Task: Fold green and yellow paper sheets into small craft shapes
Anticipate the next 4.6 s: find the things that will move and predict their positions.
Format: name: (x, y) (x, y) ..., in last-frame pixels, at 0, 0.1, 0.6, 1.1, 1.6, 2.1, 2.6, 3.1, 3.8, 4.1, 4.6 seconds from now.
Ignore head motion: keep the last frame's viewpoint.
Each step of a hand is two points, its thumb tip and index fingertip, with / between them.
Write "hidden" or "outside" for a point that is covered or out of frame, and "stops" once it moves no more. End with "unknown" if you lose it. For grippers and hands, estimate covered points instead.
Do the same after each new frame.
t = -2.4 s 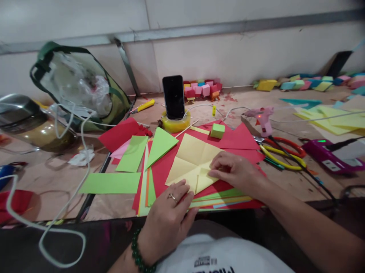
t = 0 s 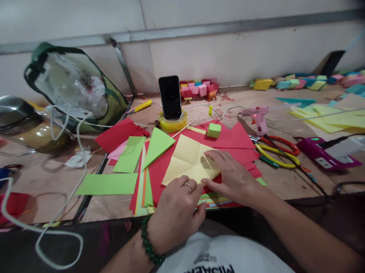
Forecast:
left hand: (204, 201)/(205, 187) (204, 202)/(205, 188) (206, 204)/(208, 189) (193, 212)/(198, 194) (192, 208)/(198, 198) (211, 192)/(201, 182) (198, 189)/(205, 169) (201, 213)/(197, 189) (201, 213)/(197, 196) (201, 210)/(199, 188) (203, 210)/(201, 191)
right hand: (206, 177)/(205, 155) (211, 175)/(210, 154) (215, 174)/(214, 154) (223, 172)/(213, 159) (228, 175)/(220, 156) (239, 169)/(222, 156) (227, 173)/(223, 177) (225, 183)/(211, 184) (198, 168)/(204, 168) stops

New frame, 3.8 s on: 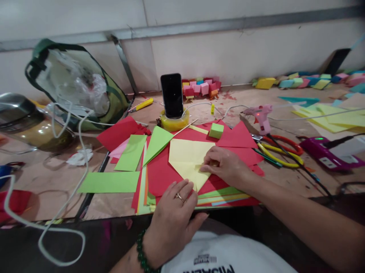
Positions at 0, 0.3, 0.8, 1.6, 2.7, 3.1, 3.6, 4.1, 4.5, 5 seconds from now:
pale yellow origami paper: (192, 162) (192, 161) (192, 162) (193, 162) (195, 160) (200, 161) (222, 158) (206, 163) (203, 161) (200, 158)
left hand: (204, 212)/(199, 195) (204, 210)/(202, 187) (205, 209)/(203, 190) (204, 208)/(204, 190) (203, 206)/(203, 196) (204, 190)/(203, 173) (190, 171)/(205, 163) (197, 197)/(197, 180) (200, 197)/(196, 183) (198, 196)/(199, 177)
right hand: (200, 167)/(206, 167) (200, 168)/(206, 168) (200, 167)/(206, 167) (219, 162)/(211, 146) (233, 156)/(219, 142) (228, 164)/(219, 165) (247, 183)/(234, 186) (226, 190)/(212, 184) (210, 169)/(215, 172) (206, 164)/(210, 166)

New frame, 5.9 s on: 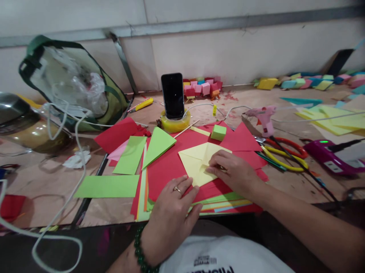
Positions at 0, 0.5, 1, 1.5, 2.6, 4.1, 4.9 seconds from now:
pale yellow origami paper: (202, 162) (202, 161) (203, 163) (204, 162) (213, 165) (199, 161) (198, 161)
left hand: (199, 203)/(199, 189) (201, 204)/(202, 190) (199, 202)/(201, 192) (212, 206)/(208, 186) (210, 183)/(211, 170) (185, 194)/(198, 181) (189, 194)/(199, 181)
right hand: (208, 167)/(212, 170) (204, 179)/(208, 162) (225, 166)/(225, 155) (219, 173)/(220, 155) (244, 166)/(234, 167) (207, 168)/(213, 170) (207, 167)/(215, 170)

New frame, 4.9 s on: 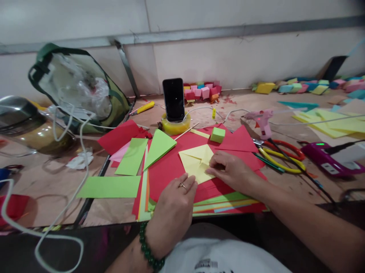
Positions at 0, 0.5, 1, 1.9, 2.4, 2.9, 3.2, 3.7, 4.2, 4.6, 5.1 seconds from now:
pale yellow origami paper: (198, 162) (198, 163) (198, 163) (202, 164) (203, 164) (202, 163) (204, 163) (206, 165) (209, 172) (214, 187) (214, 179)
left hand: (189, 194)/(199, 182) (185, 195)/(197, 185) (187, 194)/(199, 187) (189, 193)/(202, 183) (190, 196)/(202, 185) (211, 193)/(205, 174) (216, 188)/(203, 169) (207, 180)/(205, 172) (208, 201)/(205, 167) (214, 200)/(203, 162) (213, 200)/(194, 160)
right hand: (207, 168)/(214, 171) (208, 167)/(214, 170) (207, 168)/(213, 170) (225, 169)/(222, 158) (227, 170)/(225, 157) (231, 178)/(214, 175) (227, 174)/(217, 173) (231, 177)/(214, 166) (226, 175)/(219, 160) (249, 203)/(224, 191) (244, 184)/(233, 181)

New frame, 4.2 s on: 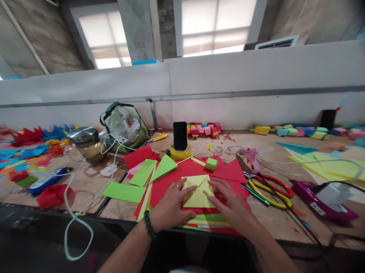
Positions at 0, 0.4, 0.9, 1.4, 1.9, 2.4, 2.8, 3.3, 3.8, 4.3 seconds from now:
pale yellow origami paper: (198, 191) (199, 203) (198, 194) (209, 202) (204, 195) (202, 194) (204, 195) (204, 196) (204, 200) (200, 206)
left hand: (194, 216)/(195, 186) (198, 214)/(194, 182) (194, 208)/(186, 178) (201, 215)/(205, 209) (196, 204)/(198, 205) (199, 196)/(191, 178) (203, 198)/(197, 187) (198, 196)/(201, 200) (196, 198)/(197, 205) (188, 192)/(193, 194)
right hand: (210, 194)/(207, 183) (228, 222)/(205, 205) (221, 202)/(214, 199) (223, 211)/(219, 206) (214, 207)/(211, 208) (216, 199)/(219, 206) (213, 200)/(210, 189) (213, 203)/(207, 190) (212, 207)/(206, 197) (211, 213)/(203, 203)

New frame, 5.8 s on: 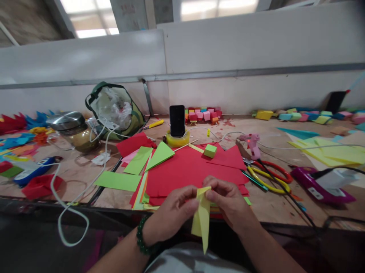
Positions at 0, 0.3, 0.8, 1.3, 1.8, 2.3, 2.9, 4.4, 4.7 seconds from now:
pale yellow origami paper: (202, 216) (214, 212) (206, 193) (205, 193) (204, 194) (204, 195) (200, 197) (204, 208) (207, 206)
left hand: (203, 201)/(206, 207) (207, 197)/(203, 196) (194, 184)/(197, 195) (195, 186)/(194, 196) (196, 186)/(190, 198) (192, 185)/(193, 197) (189, 180)/(195, 176) (206, 203)/(209, 202) (202, 201)/(212, 198)
right hand: (205, 192)/(206, 195) (211, 182)/(194, 179) (206, 197)/(207, 180) (205, 197)/(208, 175) (208, 197)/(208, 177) (210, 197)/(206, 190) (206, 208)/(198, 204) (208, 198)/(208, 197) (213, 196)/(210, 193)

